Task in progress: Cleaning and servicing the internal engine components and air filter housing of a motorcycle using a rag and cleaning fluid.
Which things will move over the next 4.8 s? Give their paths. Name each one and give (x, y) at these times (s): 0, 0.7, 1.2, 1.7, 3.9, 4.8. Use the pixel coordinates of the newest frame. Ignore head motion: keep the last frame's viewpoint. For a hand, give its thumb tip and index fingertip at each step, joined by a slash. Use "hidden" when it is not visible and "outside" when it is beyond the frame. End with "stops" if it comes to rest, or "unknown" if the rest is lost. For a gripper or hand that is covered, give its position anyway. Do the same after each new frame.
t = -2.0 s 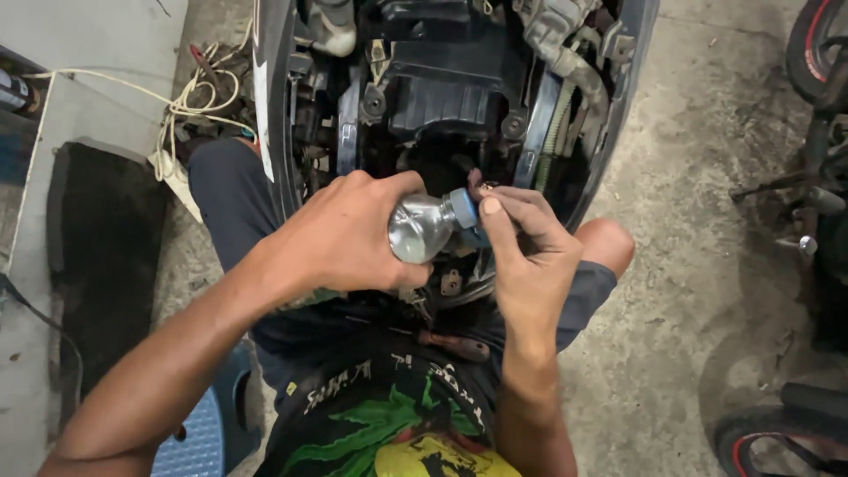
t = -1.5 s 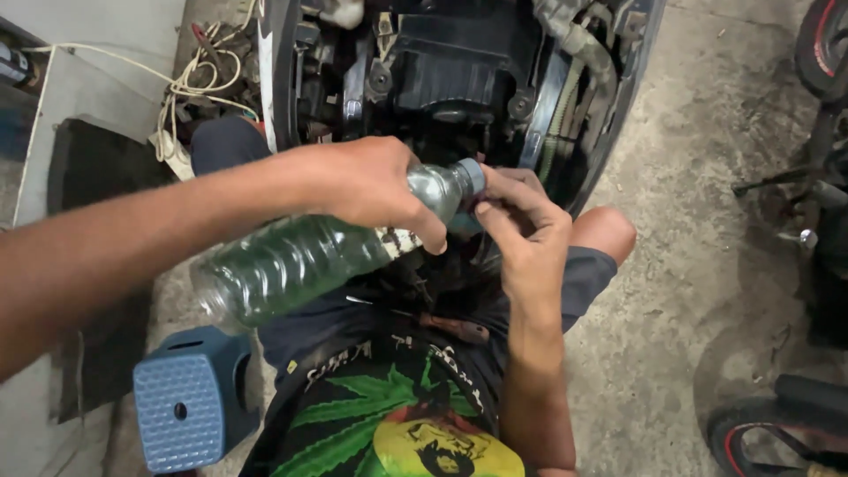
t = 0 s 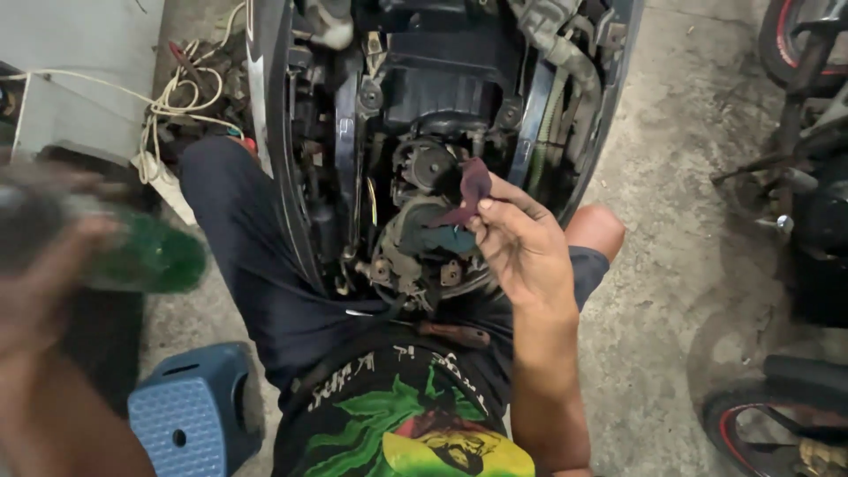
clear plastic bottle with blue cap: (93, 241) (195, 278) (203, 286) (190, 277) stops
maroon, green and tan patchwork rag: (444, 233) (440, 223) (441, 223) (448, 218) (506, 47) (498, 35)
left hand: (111, 224)/(85, 183) (208, 265)/(176, 263) (213, 266)/(181, 273) (309, 275)/(274, 261) outside outside
right hand: (483, 208)/(486, 183) (484, 202)/(479, 180) (493, 196)/(492, 172) (495, 190)/(501, 172) outside unknown

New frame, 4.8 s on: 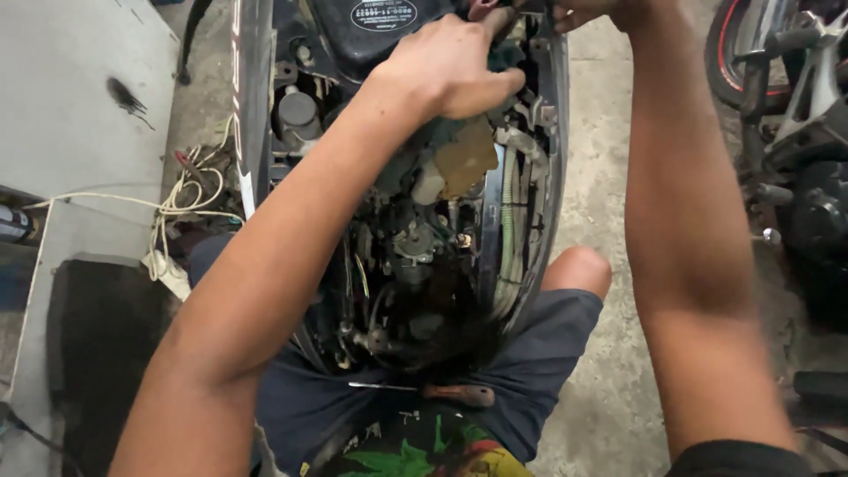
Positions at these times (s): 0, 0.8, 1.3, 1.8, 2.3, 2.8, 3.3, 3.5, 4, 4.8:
maroon, green and tan patchwork rag: (466, 130) (465, 132) (486, 129) (486, 119) (496, 122) (496, 129) (495, 138) (485, 142) (493, 136) (479, 140)
left hand: (515, 75)/(517, 7) (512, 73)/(496, 41) (504, 78)/(510, 27) (495, 89)/(512, 38) (494, 99)/(521, 0) (498, 113)/(542, 33) (525, 101)/(519, 44) (534, 109)/(515, 54) (527, 109)/(518, 47) (536, 106)/(526, 18)

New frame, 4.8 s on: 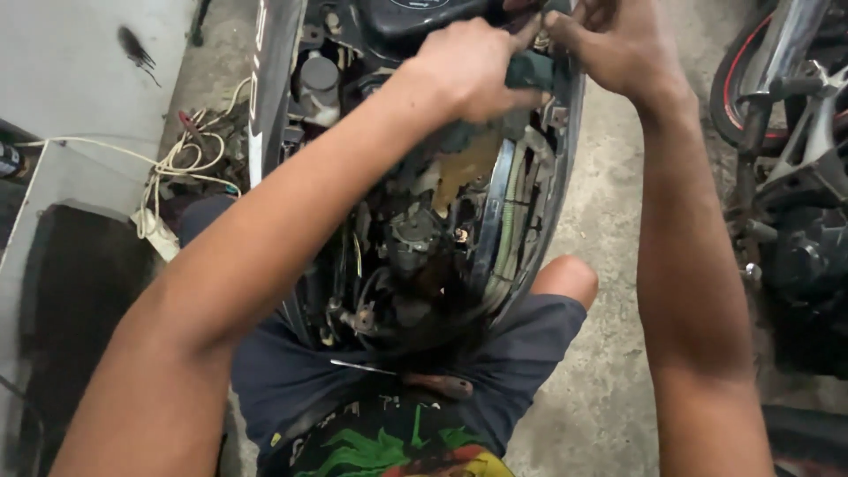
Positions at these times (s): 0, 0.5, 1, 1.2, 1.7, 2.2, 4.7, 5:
maroon, green and tan patchwork rag: (485, 130) (500, 117) (492, 158) (497, 179) (520, 142) (498, 113) (472, 112) (459, 126)
left hand: (545, 100)/(546, 13) (502, 112)/(522, 6) (496, 162)/(527, 55) (502, 173)/(514, 81) (513, 174)/(493, 76) (486, 94)/(471, 75) (462, 92)/(449, 68) (436, 124)/(428, 102)
right hand: (549, 16)/(576, 36) (573, 1)/(560, 50) (529, 136)/(517, 121) (550, 147)/(562, 139) (585, 36)/(593, 41) (504, 18)/(520, 2) outside/(505, 5) (479, 33)/(487, 20)

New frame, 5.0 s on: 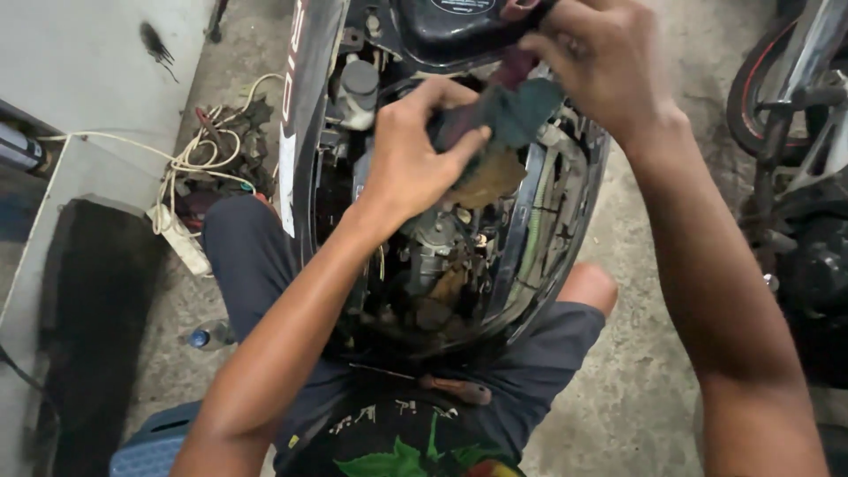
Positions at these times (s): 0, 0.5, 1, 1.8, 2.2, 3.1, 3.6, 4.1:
maroon, green and tan patchwork rag: (501, 133) (485, 134) (491, 140) (512, 117) (530, 98) (447, 190) (436, 203) (403, 203)
left hand: (481, 131)/(474, 109) (465, 135)/(471, 90) (472, 135)/(485, 88) (500, 110)/(516, 67) (524, 102)/(532, 60) (433, 179)/(421, 161) (418, 179)/(404, 164) (375, 165)/(360, 151)
right hand: (524, 39)/(534, 26) (517, 65)/(522, 55) (546, 60)/(546, 62) (532, 38)/(559, 26) (578, 8)/(596, 20) (422, 51)/(446, 54) (399, 55)/(421, 68) unknown

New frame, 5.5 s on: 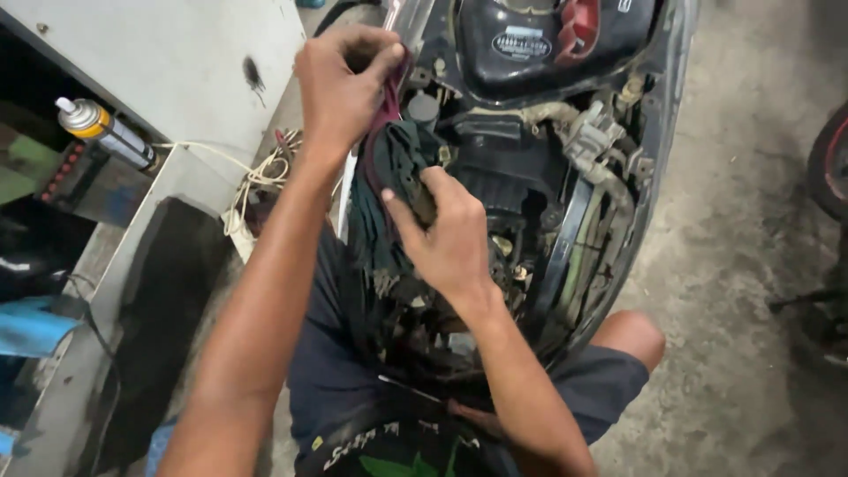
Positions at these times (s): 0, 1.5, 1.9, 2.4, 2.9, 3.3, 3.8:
maroon, green and tan patchwork rag: (391, 172) (401, 180) (364, 211) (383, 170) (386, 174) stops
left hand: (400, 46)/(398, 42) (367, 95)/(362, 99) (364, 146)/(365, 172) (402, 82)/(395, 65) (374, 123)/(400, 85) (380, 127)/(409, 65) (347, 144)/(407, 76)
right hand: (388, 194)/(422, 204) (396, 201)/(440, 216) (372, 248)/(389, 234) (388, 196)/(409, 191) (393, 208)/(403, 197) stops

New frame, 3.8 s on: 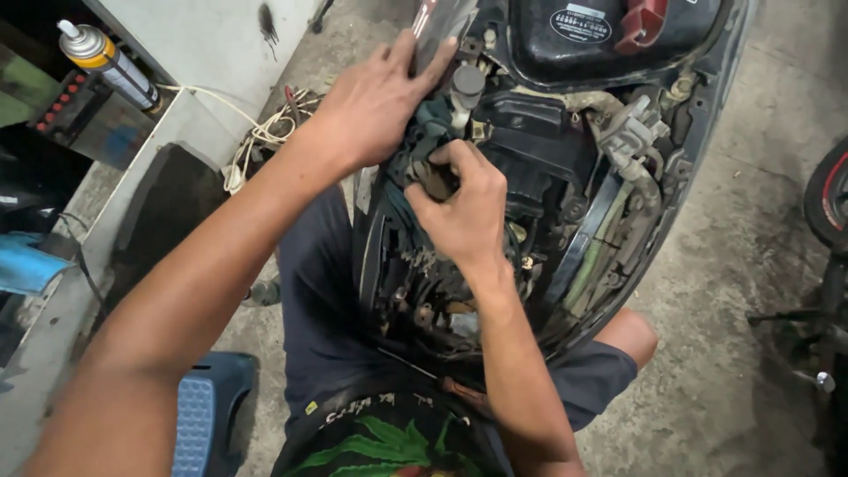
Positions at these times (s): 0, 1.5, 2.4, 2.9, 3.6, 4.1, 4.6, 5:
maroon, green and tan patchwork rag: (419, 148) (460, 254) (470, 188) (464, 190) (464, 200) (457, 214) (450, 210) (447, 212)
left hand: (379, 106)/(452, 39) (423, 260)/(445, 241) (464, 181)/(438, 156) (457, 182)/(438, 168) (463, 198)/(440, 177) (457, 202)/(439, 186) (447, 203)/(434, 188) (446, 203)/(433, 185)
right hand: (421, 182)/(438, 174) (444, 309)/(469, 289) (470, 126)/(493, 138) (484, 123)/(503, 158) (486, 149)/(497, 158) (468, 150)/(477, 158) (467, 151)/(474, 162) (472, 151)/(475, 167)

